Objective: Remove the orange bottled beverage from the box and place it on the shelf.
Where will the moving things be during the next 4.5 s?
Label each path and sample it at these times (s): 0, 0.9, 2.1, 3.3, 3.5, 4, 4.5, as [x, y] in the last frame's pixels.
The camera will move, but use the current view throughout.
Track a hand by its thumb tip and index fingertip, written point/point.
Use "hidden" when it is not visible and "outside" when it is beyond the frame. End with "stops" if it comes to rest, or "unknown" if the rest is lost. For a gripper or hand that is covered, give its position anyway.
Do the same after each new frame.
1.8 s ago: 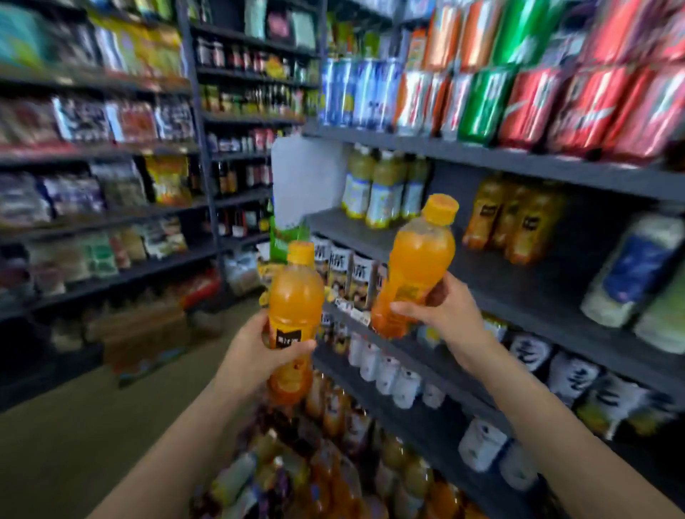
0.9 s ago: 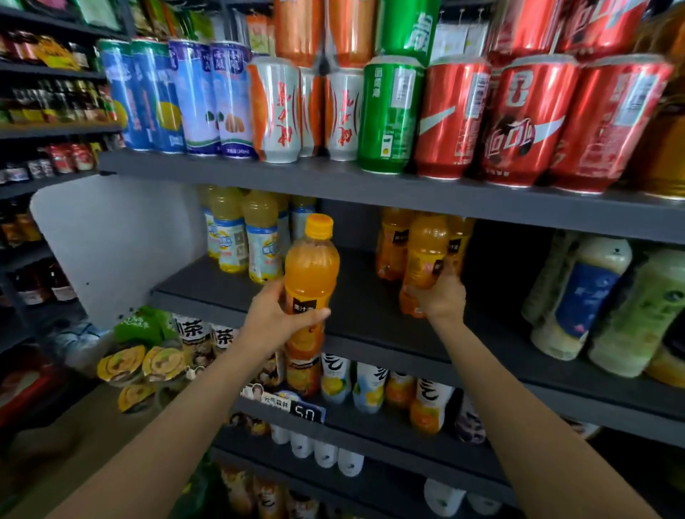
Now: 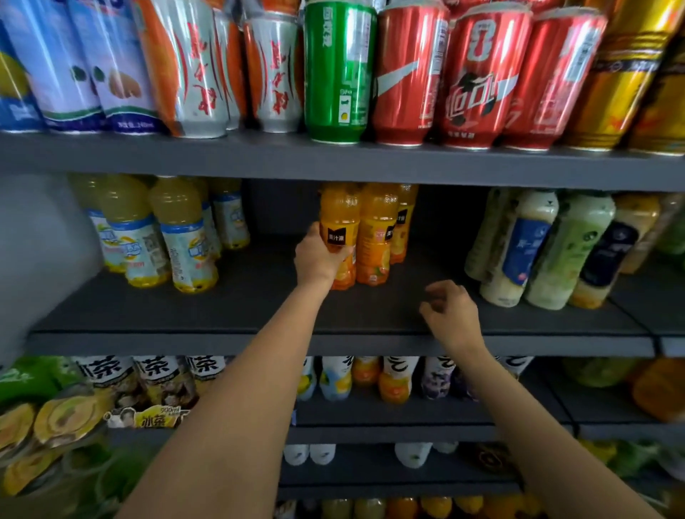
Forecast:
orange juice bottle: [339, 235] hidden hidden [353, 219] [353, 219] [353, 219] hidden
orange juice bottle: hidden outside outside [554, 428] [517, 341] [356, 263] [350, 256]
orange juice bottle: hidden outside outside outside outside [456, 251] [434, 245]
left hand: [353, 245]/[328, 226] outside outside [532, 417]/[490, 380] [513, 354]/[456, 306] [379, 283]/[339, 248] [366, 294]/[329, 257]
right hand: [421, 301]/[426, 287] outside outside outside [619, 240]/[619, 216] [432, 191]/[449, 194] [407, 272]/[442, 252]

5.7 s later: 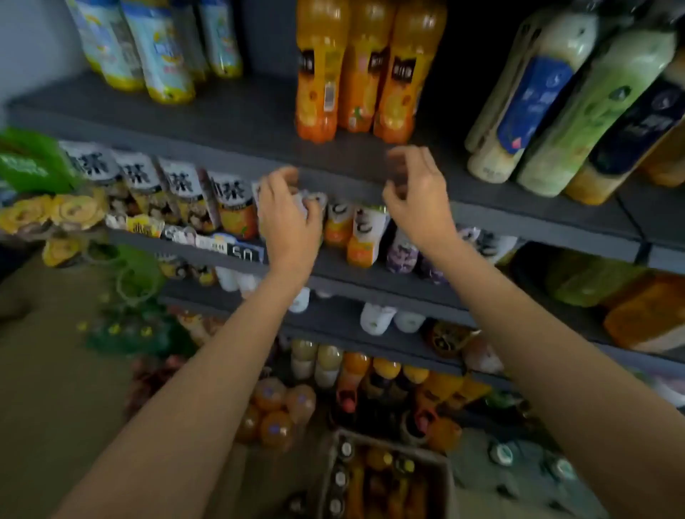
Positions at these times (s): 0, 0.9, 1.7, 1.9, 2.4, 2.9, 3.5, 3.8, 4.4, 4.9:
orange juice bottle: hidden [377, 457] [330, 482] [322, 498] [344, 457] [387, 196] [320, 52] [324, 67] [359, 58] [367, 46]
orange juice bottle: hidden [375, 518] [375, 518] outside [392, 469] [676, 157] [410, 54] [396, 63] [409, 69] [413, 59]
left hand: [305, 194]/[294, 173] [337, 483]/[333, 470] [341, 498]/[324, 477] [340, 505]/[315, 491] [361, 463]/[331, 432] [420, 205]/[364, 154] [352, 94]/[326, 42] [350, 102]/[324, 68] [361, 117]/[336, 91] [374, 115]/[341, 84]
right hand: [392, 181]/[390, 156] [386, 468]/[379, 449] [360, 473]/[360, 467] outside/[379, 514] [377, 459]/[378, 437] outside [416, 9]/[433, 0] [380, 16]/outside [376, 124]/[418, 111] [387, 135]/[432, 111]

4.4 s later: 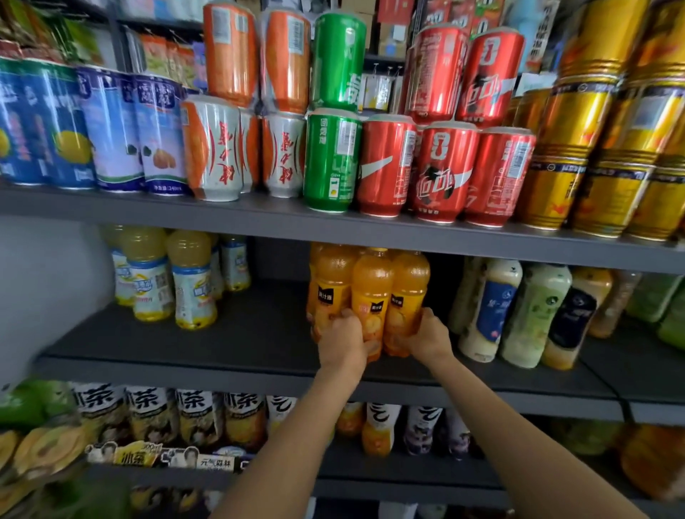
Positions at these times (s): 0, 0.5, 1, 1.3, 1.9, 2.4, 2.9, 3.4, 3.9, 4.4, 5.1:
orange juice bottle: hidden hidden hidden outside outside outside outside outside [507, 507] [275, 347] [264, 288]
orange juice bottle: hidden hidden hidden outside outside outside outside outside [542, 419] [366, 317] [310, 297]
left hand: [376, 338]/[351, 318] [383, 331]/[352, 310] [437, 507]/[419, 472] outside outside outside outside outside [467, 459]/[412, 422] [293, 346]/[263, 312] [280, 316]/[249, 289]
right hand: [386, 338]/[413, 321] [400, 349]/[425, 321] [491, 504]/[481, 471] outside outside outside outside outside [528, 498]/[516, 421] [342, 368]/[373, 323] [287, 335]/[326, 304]

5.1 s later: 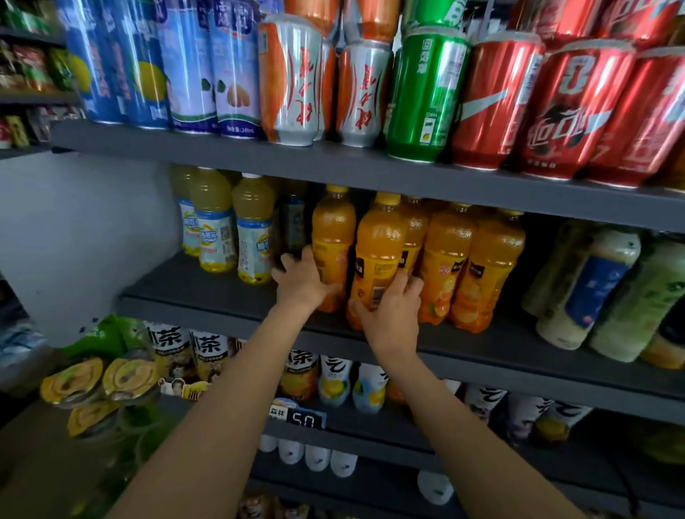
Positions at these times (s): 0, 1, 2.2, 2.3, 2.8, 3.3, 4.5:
orange juice bottle: [333, 246] [344, 238] hidden hidden hidden hidden hidden
orange juice bottle: [377, 260] [400, 249] stops
orange juice bottle: outside outside outside outside outside outside [364, 267]
left hand: [343, 278]/[311, 248] [342, 281]/[330, 243] outside outside outside outside [395, 297]/[344, 267]
right hand: [352, 297]/[394, 269] [344, 289]/[359, 266] outside outside outside outside [462, 306]/[482, 274]

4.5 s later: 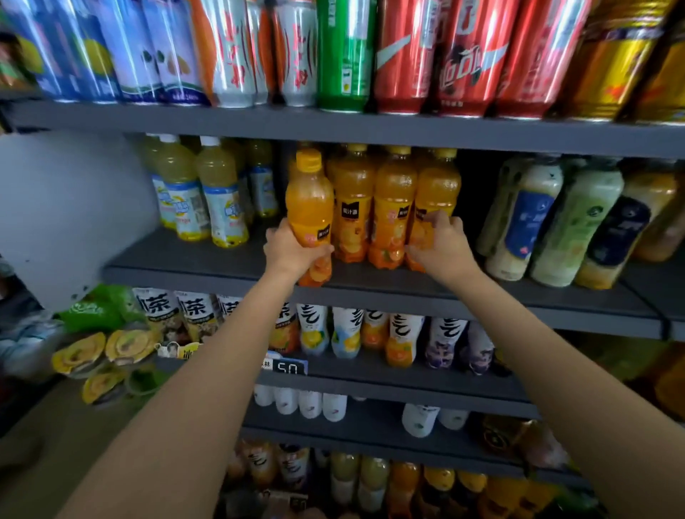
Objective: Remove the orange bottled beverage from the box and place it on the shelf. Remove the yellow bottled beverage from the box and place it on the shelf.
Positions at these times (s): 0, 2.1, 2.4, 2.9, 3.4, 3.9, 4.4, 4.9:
orange juice bottle: [309, 216] hidden hidden hidden hidden [302, 202] stops
yellow drink bottle with white cap: hidden outside outside outside outside [46, 271] [145, 211] [176, 202]
yellow drink bottle with white cap: outside outside outside outside [157, 434] [161, 211] [234, 206] [249, 187]
left hand: [343, 242]/[302, 222] outside outside outside [104, 514]/[108, 489] [87, 282]/[80, 250] [172, 219]/[155, 200] [196, 247]/[171, 225]
right hand: [403, 246]/[423, 217] outside outside outside [148, 420]/[190, 391] [145, 214]/[196, 182] [225, 232]/[255, 225] [247, 226]/[269, 210]

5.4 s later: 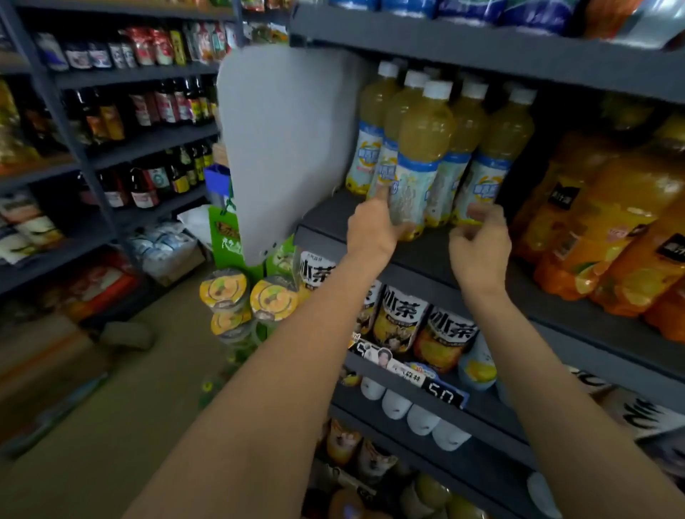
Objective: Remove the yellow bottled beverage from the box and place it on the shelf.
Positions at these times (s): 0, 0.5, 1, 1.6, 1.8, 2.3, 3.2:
yellow drink bottle with white cap: [417, 163] hidden hidden hidden hidden hidden [441, 144]
yellow drink bottle with white cap: outside outside outside outside outside outside [371, 271]
yellow drink bottle with white cap: outside outside outside outside outside outside [551, 226]
left hand: [413, 222]/[389, 186] outside/[218, 504] outside outside outside outside [395, 284]/[376, 235]
right hand: [464, 227]/[471, 206] [299, 447]/[300, 431] outside outside [261, 504]/[257, 508] outside [495, 245]/[533, 218]

